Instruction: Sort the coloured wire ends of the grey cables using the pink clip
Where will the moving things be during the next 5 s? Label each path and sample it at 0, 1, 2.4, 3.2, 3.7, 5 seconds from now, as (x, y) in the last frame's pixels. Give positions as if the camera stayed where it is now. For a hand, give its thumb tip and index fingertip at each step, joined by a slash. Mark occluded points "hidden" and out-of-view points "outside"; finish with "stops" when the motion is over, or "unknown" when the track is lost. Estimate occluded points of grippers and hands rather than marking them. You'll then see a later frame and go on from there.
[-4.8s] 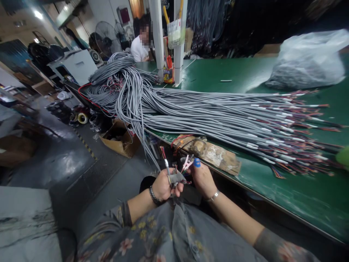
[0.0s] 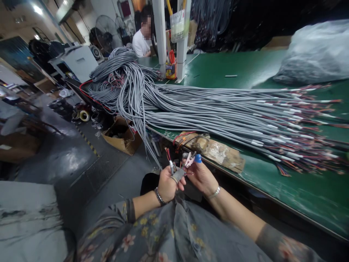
grey cable with coloured wire ends: (172, 169) (171, 171) (163, 170) (170, 167) stops
right hand: (195, 154)/(186, 158) (186, 176)/(186, 176) (188, 172)/(189, 176) (196, 153)/(186, 159) (199, 153)/(187, 158) (195, 154)/(186, 158)

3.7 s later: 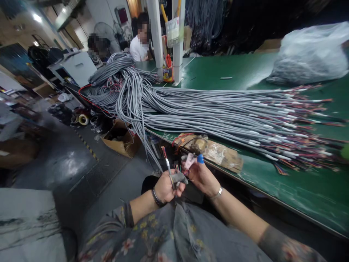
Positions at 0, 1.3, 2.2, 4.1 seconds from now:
grey cable with coloured wire ends: (170, 171) (170, 171) (170, 172) (177, 170)

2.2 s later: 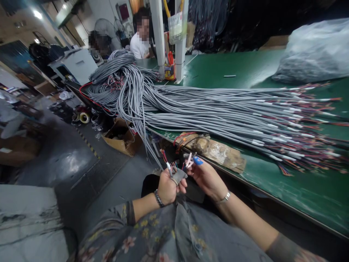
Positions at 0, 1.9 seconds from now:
grey cable with coloured wire ends: (171, 171) (178, 170)

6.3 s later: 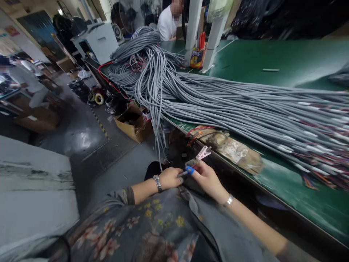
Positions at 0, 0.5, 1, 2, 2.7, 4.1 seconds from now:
grey cable with coloured wire ends: (181, 175) (187, 169) (188, 167) (185, 168) (185, 164) (183, 164)
left hand: (185, 180)/(184, 181) (191, 174)/(187, 174) (194, 171)/(189, 179) (196, 172)/(188, 175) (191, 164)/(186, 168) (187, 163)/(182, 167)
right hand: (185, 168)/(187, 168) (190, 166)/(190, 166) (190, 165)/(193, 168) (187, 163)/(189, 166) (190, 160)/(193, 167) (188, 161)/(189, 165)

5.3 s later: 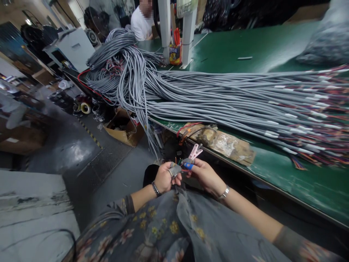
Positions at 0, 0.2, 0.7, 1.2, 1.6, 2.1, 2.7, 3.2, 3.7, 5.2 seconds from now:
grey cable with coloured wire ends: (179, 167) (180, 168) (181, 170) (181, 170) (181, 170) (181, 170) (185, 174) (189, 169) (189, 169) (190, 166)
left hand: (182, 165)/(178, 171) (182, 166)/(178, 171) (183, 168)/(178, 173) (184, 168)/(178, 174) (183, 168)/(178, 174) (183, 169)/(178, 174) (189, 173)/(182, 179) (190, 168)/(187, 169) (190, 168)/(186, 170) (192, 165)/(185, 168)
right hand: (183, 163)/(184, 165) (185, 163)/(186, 164) (186, 167)/(187, 166) (185, 165)/(185, 167) (188, 162)/(186, 167) (185, 164)/(187, 167) (194, 154)/(193, 160) (205, 148)/(191, 156) (204, 145)/(191, 150) (203, 145)/(190, 151)

